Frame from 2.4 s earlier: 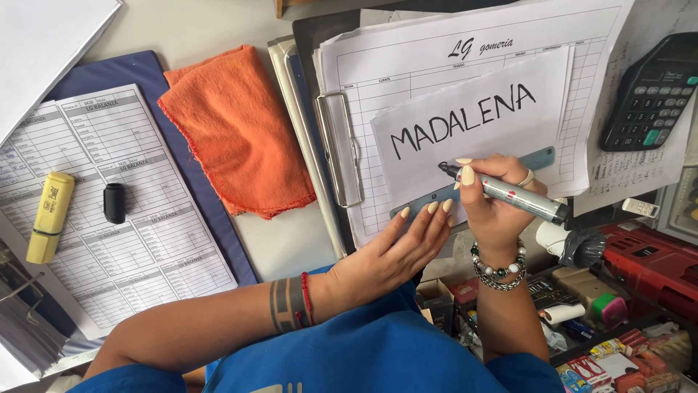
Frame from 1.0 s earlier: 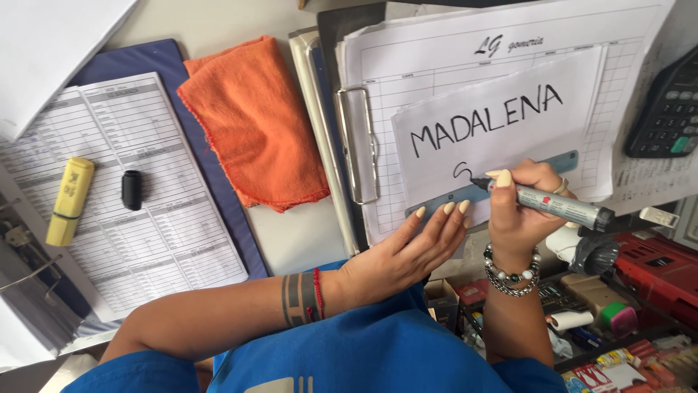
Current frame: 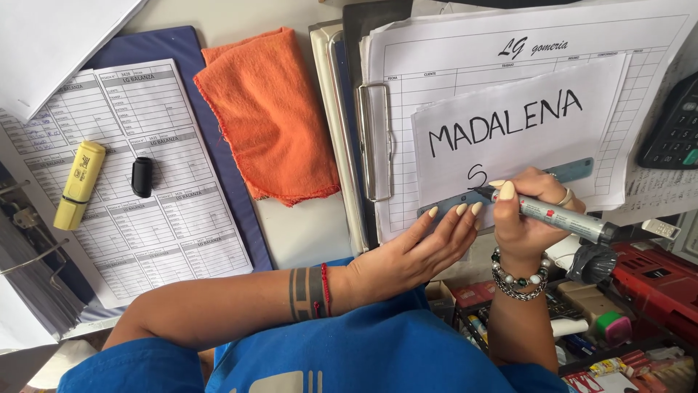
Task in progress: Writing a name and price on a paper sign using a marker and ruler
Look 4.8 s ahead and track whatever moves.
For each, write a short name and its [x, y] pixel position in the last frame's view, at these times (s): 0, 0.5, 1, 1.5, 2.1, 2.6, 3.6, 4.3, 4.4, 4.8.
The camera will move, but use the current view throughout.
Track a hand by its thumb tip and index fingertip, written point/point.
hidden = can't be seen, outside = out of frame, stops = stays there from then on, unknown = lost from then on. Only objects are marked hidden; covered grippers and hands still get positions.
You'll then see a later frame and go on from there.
grey marker with black tip: [544, 212] [559, 207] [557, 208] [578, 212] [557, 210] [558, 198] [577, 222] [608, 241] [583, 222] [545, 195]
blue-grey ruler: [491, 195] [494, 194] [492, 194] [496, 194] [498, 194] [499, 200] [512, 194] [513, 193] [511, 195] [500, 194]
right hand: [506, 186]/[504, 191] [523, 179]/[529, 190] [521, 179]/[527, 191] [542, 187]/[543, 192] [523, 184]/[524, 192] [525, 170]/[519, 165] [568, 194]/[600, 185] [606, 225]/[604, 188] [557, 199]/[544, 176] [515, 171]/[508, 167]

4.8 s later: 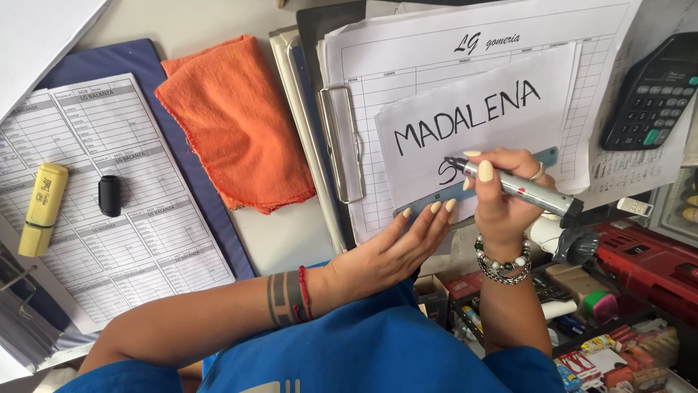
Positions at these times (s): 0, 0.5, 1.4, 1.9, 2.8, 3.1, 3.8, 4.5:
grey marker with black tip: [513, 186] [517, 192] [518, 195] [510, 188] [518, 111] [524, 127] [548, 190] [536, 178]
blue-grey ruler: [469, 188] [467, 188] [465, 190] [465, 190] [446, 208] [452, 206] [471, 197] [469, 190]
left hand: [414, 248]/[449, 216] [414, 244]/[449, 214] [424, 249]/[452, 218] [422, 249]/[450, 219] [417, 244]/[443, 230] [421, 245]/[448, 233] [419, 252]/[454, 227] [429, 247]/[455, 220]
right hand: [482, 164]/[477, 160] [480, 166]/[478, 177] [491, 171]/[486, 174] [482, 163]/[476, 157] [495, 159]/[517, 93] unknown

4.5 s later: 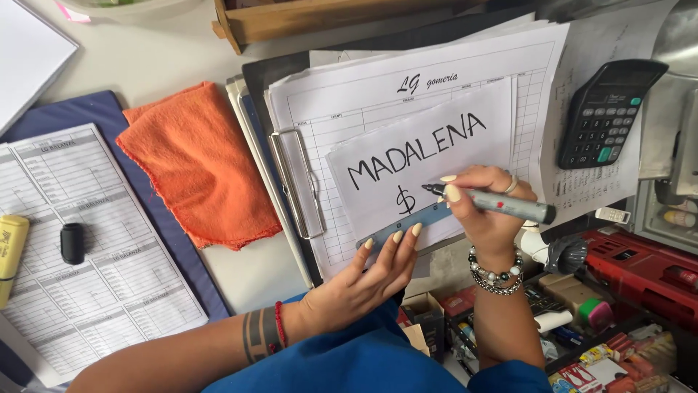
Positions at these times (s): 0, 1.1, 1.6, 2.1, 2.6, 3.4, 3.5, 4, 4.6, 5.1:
grey marker with black tip: [489, 201] [488, 202] [482, 201] [483, 198] [490, 195] [496, 210] [494, 211] [492, 217] [513, 202] [507, 199]
right hand: [457, 184]/[457, 181] [450, 183]/[454, 184] [437, 183]/[448, 183] [438, 178]/[449, 175] [457, 171]/[464, 171] [458, 185]/[463, 197] [455, 187]/[460, 199] [452, 194]/[457, 203] [493, 182]/[487, 174] [491, 189]/[487, 170]

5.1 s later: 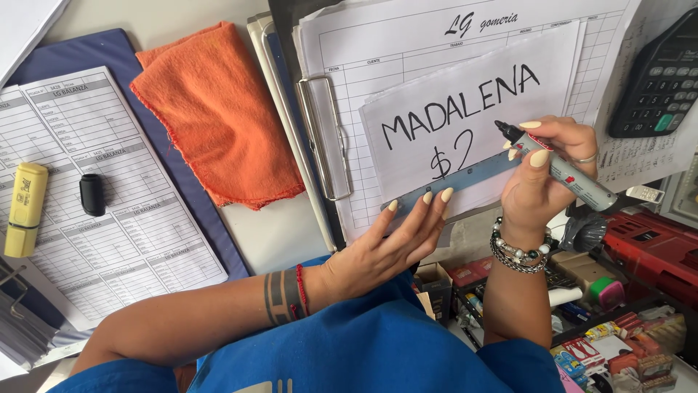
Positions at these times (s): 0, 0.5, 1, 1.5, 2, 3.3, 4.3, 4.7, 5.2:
grey marker with black tip: [556, 166] [542, 201] [527, 193] [540, 187] [546, 188] [527, 195] [570, 192] [562, 157] [560, 177]
left hand: [421, 243]/[445, 214] [420, 240]/[446, 211] [407, 235]/[443, 209] [411, 236]/[444, 210] [417, 238]/[445, 210] stops
right hand: [541, 153]/[535, 132] [516, 172]/[519, 185] [495, 163]/[499, 179] [513, 155]/[514, 176] [523, 153]/[521, 172] [499, 163]/[503, 178] [553, 155]/[550, 166] [532, 123]/[532, 134] [526, 147]/[528, 166]

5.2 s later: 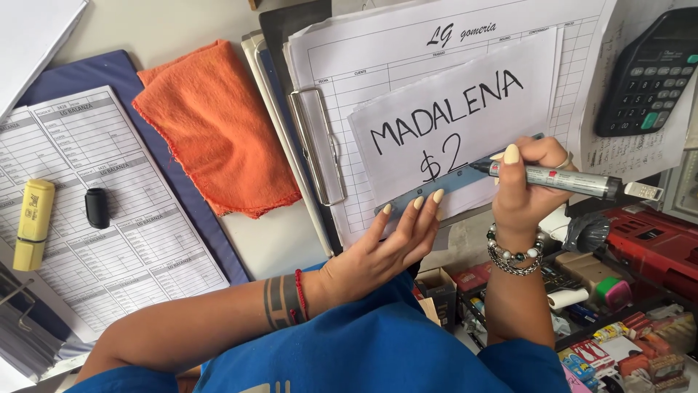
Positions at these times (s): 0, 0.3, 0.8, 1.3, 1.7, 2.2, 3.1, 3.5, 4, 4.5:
grey marker with black tip: [546, 177] [559, 163] [541, 154] [538, 151] [556, 146] [565, 147] [559, 156] [561, 156] [562, 153] [562, 147]
right hand: [512, 149]/[516, 167] [523, 134]/[526, 144] [506, 123]/[507, 131] [504, 119]/[508, 131] [524, 112]/[528, 130] [537, 117]/[537, 128] [519, 130]/[525, 149] [520, 132]/[526, 149] [527, 125]/[531, 141] [531, 117]/[534, 128]

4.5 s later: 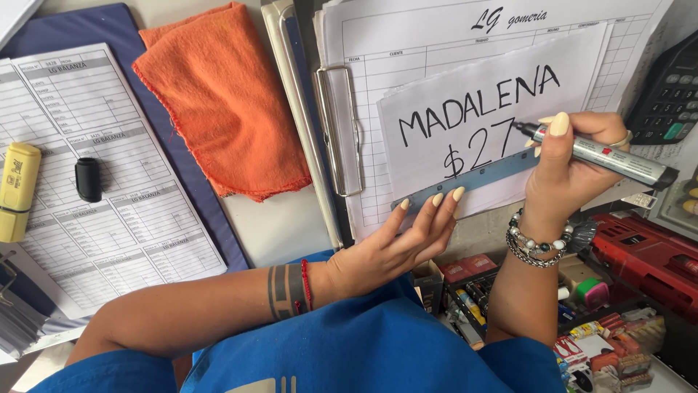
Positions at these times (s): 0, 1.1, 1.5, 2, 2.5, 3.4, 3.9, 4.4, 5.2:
grey marker with black tip: [593, 153] [593, 169] [569, 174] [581, 169] [628, 162] [601, 146] [602, 147] [601, 157] [616, 154]
right hand: [565, 118]/[563, 131] [566, 135]/[563, 148] [543, 140]/[541, 154] [558, 131]/[552, 149] [602, 124]/[598, 138] [571, 111]/[568, 124] [573, 112]/[570, 125] [565, 125]/[564, 144] [583, 127]/[578, 144]

